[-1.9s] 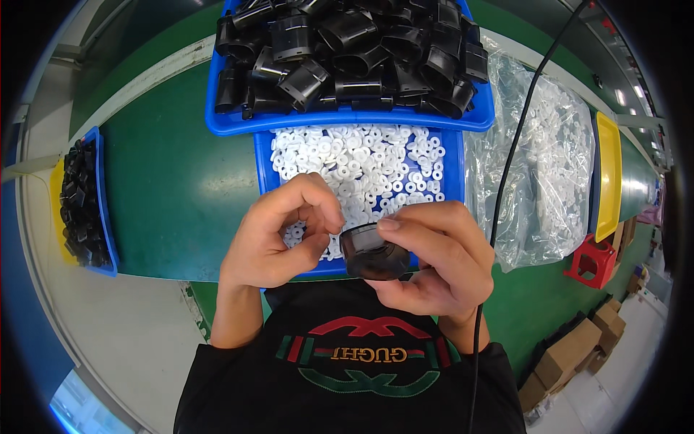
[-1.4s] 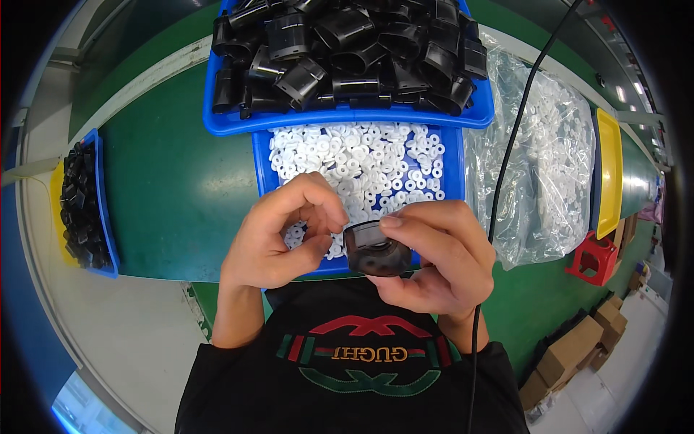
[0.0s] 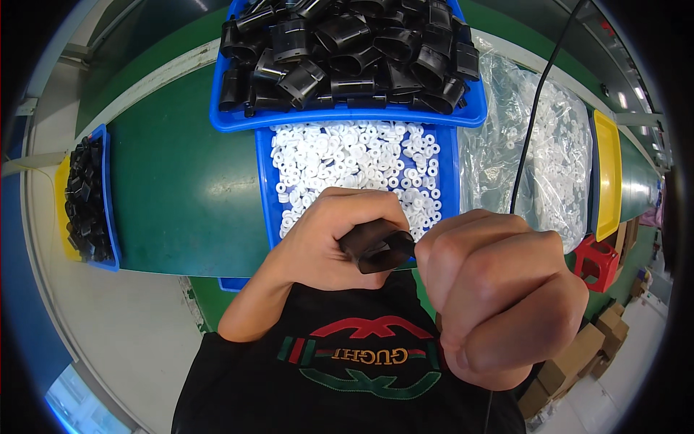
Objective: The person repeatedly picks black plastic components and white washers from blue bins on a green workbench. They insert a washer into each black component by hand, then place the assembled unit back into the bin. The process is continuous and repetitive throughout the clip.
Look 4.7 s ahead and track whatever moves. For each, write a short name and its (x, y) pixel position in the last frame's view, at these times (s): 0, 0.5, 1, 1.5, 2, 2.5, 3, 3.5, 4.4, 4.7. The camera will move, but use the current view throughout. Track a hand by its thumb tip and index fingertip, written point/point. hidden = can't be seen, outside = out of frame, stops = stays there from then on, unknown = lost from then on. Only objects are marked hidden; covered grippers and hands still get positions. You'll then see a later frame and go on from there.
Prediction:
black plastic housing: (376, 246) (375, 247) (369, 239) (346, 248) (312, 230) (182, 9) (232, 7) hidden hidden hidden
black plastic housing: hidden hidden hidden hidden hidden outside outside outside (259, 121) (280, 166)
black rod tool: (402, 244) (399, 246) (429, 266) (453, 283) (466, 204) (458, 237) (453, 238) (456, 236) (462, 237) hidden
left hand: (384, 270)/(396, 238) (382, 273)/(398, 238) (391, 272)/(397, 238) (352, 276)/(369, 243) (330, 249)/(334, 216) (184, 12)/(171, 20) outside outside (262, 149)/(248, 90) (280, 192)/(289, 131)
right hand: (417, 367)/(474, 355) (415, 354)/(470, 344) (394, 319)/(447, 328) (517, 395)/(541, 387) (474, 265)/(482, 262) (374, 208)/(379, 200) (377, 203)/(383, 190) (380, 207)/(382, 201) (384, 212)/(387, 200) (393, 210)/(398, 198)

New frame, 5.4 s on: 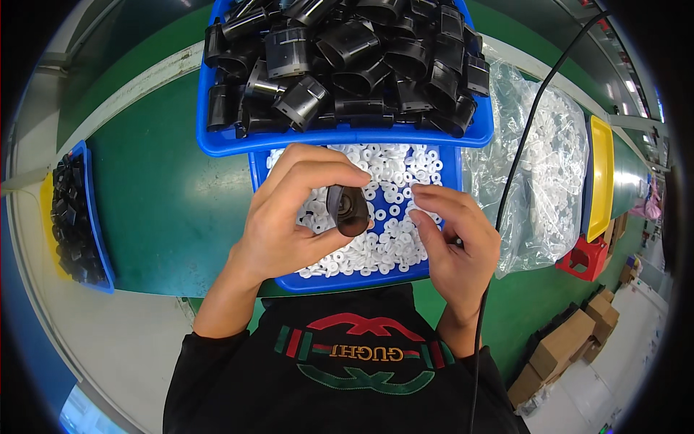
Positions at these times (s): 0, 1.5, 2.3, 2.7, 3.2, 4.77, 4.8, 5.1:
black plastic housing: (347, 209) (375, 224) (367, 246) (383, 239) (348, 254) (355, 239) (358, 242) (363, 250)
black rod tool: hidden (472, 262) hidden hidden hidden hidden hidden (352, 272)
left hand: (360, 223)/(357, 177) (381, 239)/(390, 196) (387, 265)/(361, 212) (299, 202)/(303, 196) (361, 270)/(387, 225) (373, 258)/(365, 231) (372, 260)/(366, 233) (375, 268)/(368, 240)
right hand: (421, 216)/(421, 200) (413, 238)/(437, 221) (374, 270)/(398, 238) (392, 260)/(407, 225) (393, 276)/(384, 251) (367, 316)/(415, 335) (372, 328)/(421, 346) (374, 345)/(420, 357)

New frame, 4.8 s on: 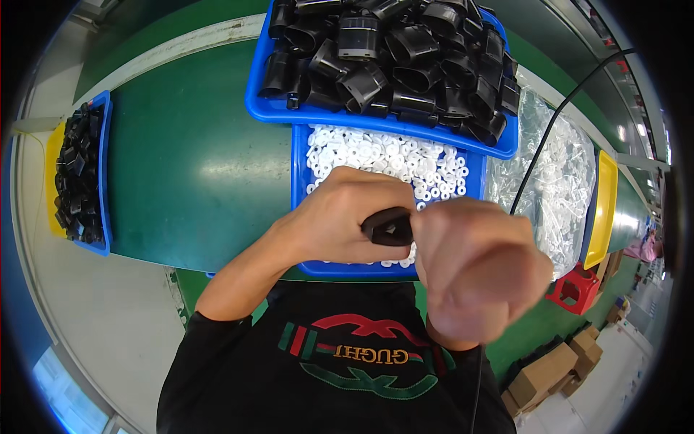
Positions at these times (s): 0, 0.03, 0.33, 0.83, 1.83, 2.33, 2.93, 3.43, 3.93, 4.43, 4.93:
black plastic housing: (387, 227) (390, 230) (392, 237) (386, 237) (344, 260) (421, 253) (429, 250) (431, 250) (378, 212) (331, 274) outside
black rod tool: hidden hidden (415, 238) hidden hidden (479, 264) hidden hidden (448, 234) (476, 230) (487, 229)
left hand: (404, 246)/(402, 218) (404, 248)/(403, 219) (406, 255)/(405, 226) (408, 254)/(399, 222) (362, 261)/(353, 246) (413, 275)/(421, 245) (424, 277)/(438, 238) (441, 273)/(440, 237) (381, 226)/(371, 207) (360, 282)/(329, 250) outside
right hand: (421, 286)/(463, 308) (428, 296)/(470, 317) (434, 310)/(472, 325) (411, 279)/(451, 303) (466, 261)/(450, 234) (631, 292)/(570, 331) (602, 285)/(523, 312) (593, 292)/(517, 309) (581, 280)/(532, 298) (431, 193)/(442, 187) (417, 196)/(426, 189)

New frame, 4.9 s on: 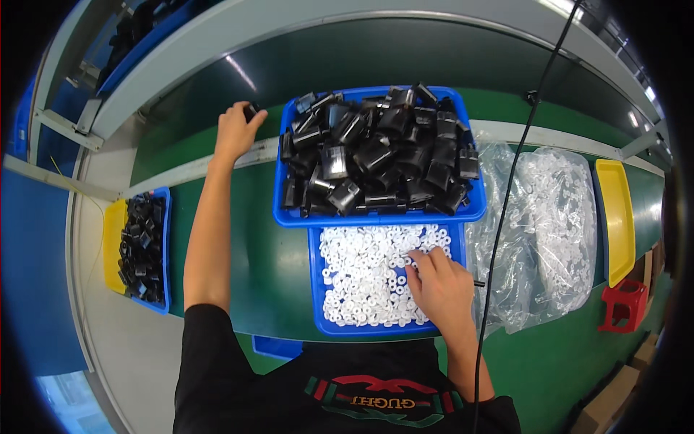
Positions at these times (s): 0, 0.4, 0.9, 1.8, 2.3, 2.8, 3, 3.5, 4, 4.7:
black plastic housing: (250, 112) (259, 96) (276, 108) hidden hidden hidden hidden hidden hidden hidden
black plastic housing: (286, 146) (286, 146) (281, 153) (370, 293) (372, 296) (362, 300) (359, 293) (366, 290) (377, 294) (372, 294)
black rod tool: (478, 283) (476, 281) (476, 282) (435, 324) (403, 312) (407, 296) (372, 283) (358, 277) (357, 284) (348, 281)
white washer: hidden hidden hidden (393, 307) (361, 278) hidden hidden hidden hidden hidden
left hand: (263, 112)/(246, 105) (272, 101)/(263, 85) (287, 167)/(284, 131) (366, 300)/(364, 271) (373, 305)/(352, 261) (370, 302)/(362, 269) (378, 296)/(358, 272) (371, 297)/(359, 270) (382, 301)/(368, 276) (376, 303)/(364, 276)
right hand: (412, 268)/(418, 262) (409, 272)/(412, 265) (417, 273)/(423, 274) (386, 314)/(386, 289) (362, 315)/(370, 271) (399, 311)/(387, 274) (453, 284)/(407, 246) (481, 316)/(436, 316) (455, 312)/(405, 339) (425, 277)/(397, 333)

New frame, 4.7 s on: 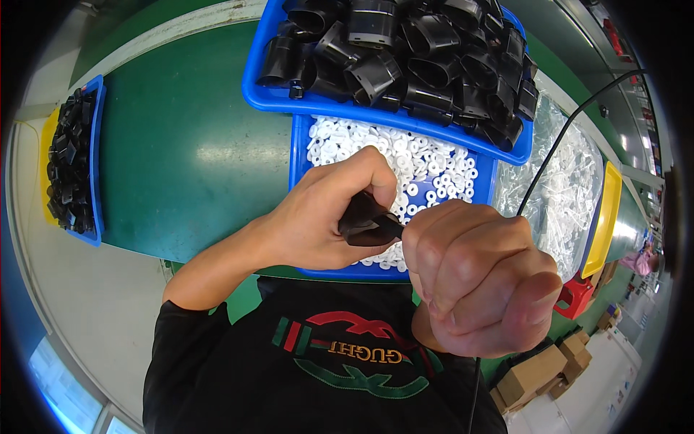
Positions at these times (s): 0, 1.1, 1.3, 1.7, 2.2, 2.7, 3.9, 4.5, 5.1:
black plastic housing: (367, 220) (337, 214) (324, 223) (248, 92) outside hidden hidden hidden hidden
black plastic housing: hidden hidden hidden hidden outside outside (356, 209) (357, 226) (337, 224)
black rod tool: (393, 227) (483, 291) (497, 257) (484, 256) (477, 256) (476, 255) hidden (426, 280) (440, 258)
white washer: hidden hidden hidden hidden hidden hidden (427, 244) (362, 221) hidden
left hand: (387, 244)/(381, 204) (364, 225)/(359, 191) (353, 227)/(345, 195) (258, 122)/(233, 59) outside outside (386, 244)/(381, 187) (390, 259)/(374, 198) (383, 242)/(372, 216)
right hand: (574, 277)/(459, 322) (569, 357)/(529, 373) (541, 359)/(511, 338) (408, 216)/(422, 211) (408, 211)/(421, 204) (409, 211)/(417, 214) (419, 241)/(434, 230) (361, 257)/(391, 219) (443, 255)/(428, 236)

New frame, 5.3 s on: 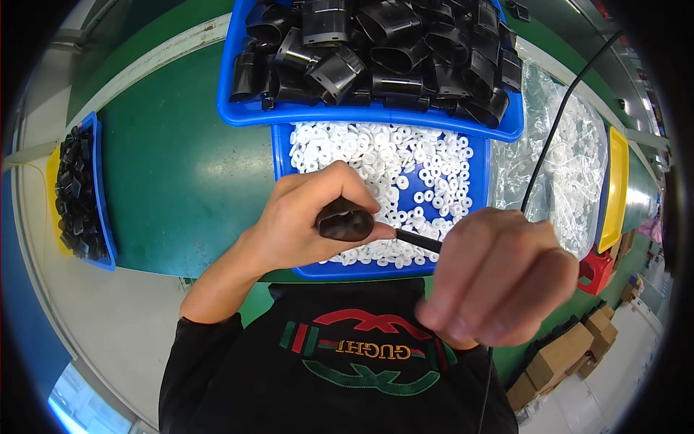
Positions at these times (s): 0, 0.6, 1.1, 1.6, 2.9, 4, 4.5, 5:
black plastic housing: (344, 221) (350, 223) (362, 229) (324, 210) hidden hidden hidden hidden
black plastic housing: hidden hidden hidden hidden outside (300, 168) (363, 221) (386, 269)
black rod tool: (421, 241) (362, 229) (399, 262) (436, 294) hidden hidden (425, 259) (452, 257)
white washer: hidden hidden hidden hidden hidden (384, 201) (370, 216) hidden
left hand: (382, 237)/(365, 211) (368, 238)/(363, 211) (383, 243)/(357, 218) (346, 219)/(338, 200) outside (296, 209)/(311, 146) (352, 253)/(342, 203) (326, 233)/(331, 179)
right hand: (461, 302)/(481, 318) (381, 302)/(432, 331) (360, 305)/(413, 324) (456, 388)/(488, 368) (372, 212)/(382, 212) (391, 216)/(394, 201) (355, 253)/(384, 203) (372, 282)/(402, 247)

